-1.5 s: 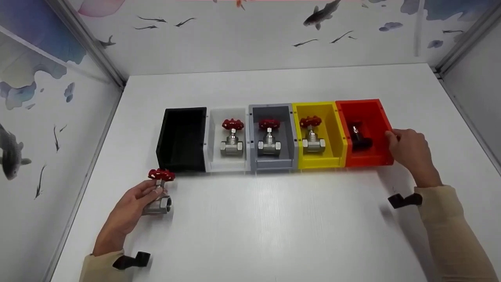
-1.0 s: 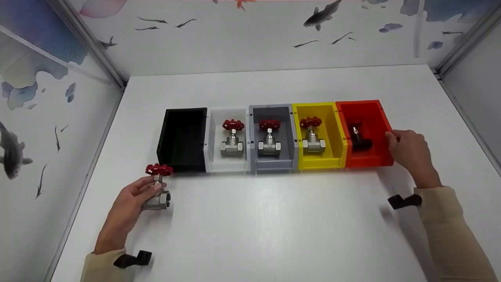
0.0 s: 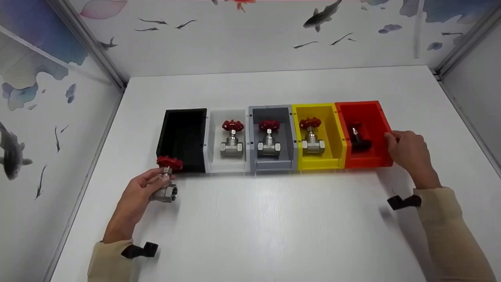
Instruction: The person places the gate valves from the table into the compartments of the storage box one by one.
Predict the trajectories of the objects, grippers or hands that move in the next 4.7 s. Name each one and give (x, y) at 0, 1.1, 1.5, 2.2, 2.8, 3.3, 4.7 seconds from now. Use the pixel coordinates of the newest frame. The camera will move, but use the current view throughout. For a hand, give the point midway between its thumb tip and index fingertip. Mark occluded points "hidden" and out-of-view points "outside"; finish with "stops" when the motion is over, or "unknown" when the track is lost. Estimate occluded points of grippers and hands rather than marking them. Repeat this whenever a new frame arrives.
steel gate valve with red handwheel: (166, 182) (173, 165) (175, 159) (180, 151) (185, 145) (187, 142) (188, 139)
left hand: (173, 174) (181, 159) (182, 153) (187, 144) (191, 139) (194, 136) (195, 133)

